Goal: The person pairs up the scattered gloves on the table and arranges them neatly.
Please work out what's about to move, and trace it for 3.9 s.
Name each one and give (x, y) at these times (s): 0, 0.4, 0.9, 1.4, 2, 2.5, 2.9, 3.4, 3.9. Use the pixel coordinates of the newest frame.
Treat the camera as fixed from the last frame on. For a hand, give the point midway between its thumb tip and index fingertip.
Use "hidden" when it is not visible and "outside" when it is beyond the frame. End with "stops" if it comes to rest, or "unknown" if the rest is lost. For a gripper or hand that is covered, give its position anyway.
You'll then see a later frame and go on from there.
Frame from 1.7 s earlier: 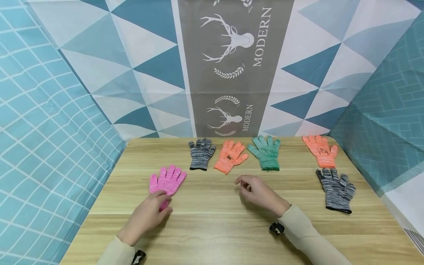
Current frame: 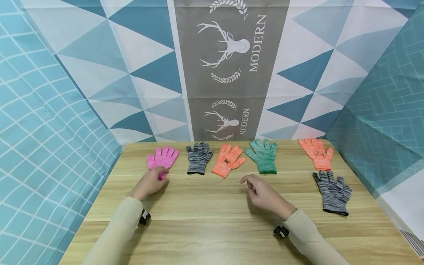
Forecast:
left hand: (164, 177) (163, 175) (164, 175) (176, 186) (179, 201) (188, 203) (190, 203) (188, 206) unknown
right hand: (241, 188) (243, 188) (245, 190) (244, 190) (254, 196) (271, 190) (301, 180) (335, 185) (338, 193)

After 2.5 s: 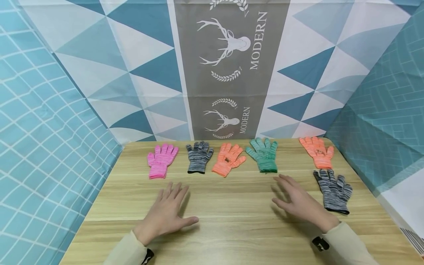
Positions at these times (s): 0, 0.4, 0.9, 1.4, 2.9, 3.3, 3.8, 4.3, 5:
gray striped glove: (335, 192) (335, 192) (330, 191) (330, 190) (319, 191) (318, 189) (319, 185) (320, 184) (295, 183)
right hand: (272, 189) (301, 179) (336, 183) (339, 191) (327, 193) (327, 191) (327, 188) (326, 186) (303, 186)

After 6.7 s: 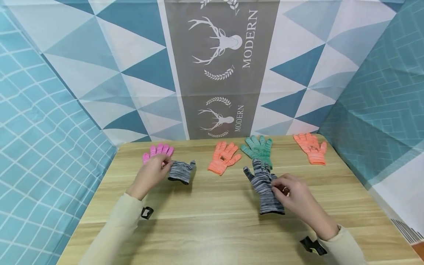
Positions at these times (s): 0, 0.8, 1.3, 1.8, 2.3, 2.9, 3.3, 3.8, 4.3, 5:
gray striped glove: (180, 172) (176, 177) (181, 179) (193, 184) (209, 192) (225, 200) (229, 205) (230, 207) (230, 205) (228, 204)
gray striped glove: (266, 188) (229, 209) (222, 211) (223, 212) (231, 223) stops
left hand: (166, 165) (159, 171) (164, 173) (177, 178) (193, 185) (210, 193) (214, 209) (214, 218) (219, 234) (215, 232)
right hand: (269, 189) (232, 206) (225, 210) (225, 208) (234, 197) (233, 186) (234, 188) (236, 190) (237, 194) (235, 215)

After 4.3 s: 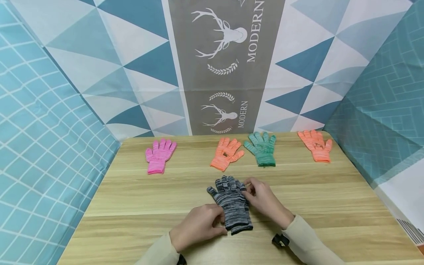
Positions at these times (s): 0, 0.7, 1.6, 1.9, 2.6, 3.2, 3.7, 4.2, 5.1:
right hand: (240, 191) (237, 212) (240, 214) (240, 218) (236, 228) (237, 233) (241, 196) stops

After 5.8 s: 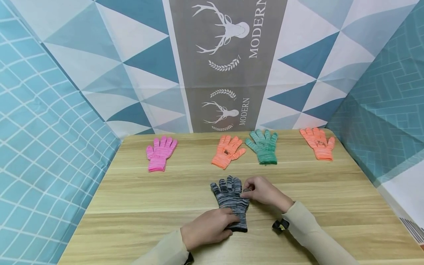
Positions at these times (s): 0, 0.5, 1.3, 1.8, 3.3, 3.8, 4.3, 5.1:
right hand: (239, 196) (243, 190) (246, 194) (246, 192) (242, 191) (243, 191) (235, 181) (236, 183)

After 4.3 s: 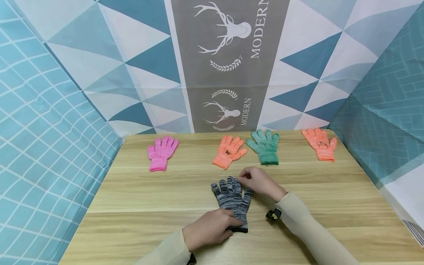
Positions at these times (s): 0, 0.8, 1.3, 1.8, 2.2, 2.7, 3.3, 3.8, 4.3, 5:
left hand: (234, 232) (234, 232) (234, 233) (216, 199) (206, 190) (209, 189) (204, 192) (220, 193) (212, 195) (218, 207)
right hand: (236, 182) (237, 183) (229, 180) (229, 180) (229, 194) (229, 210) stops

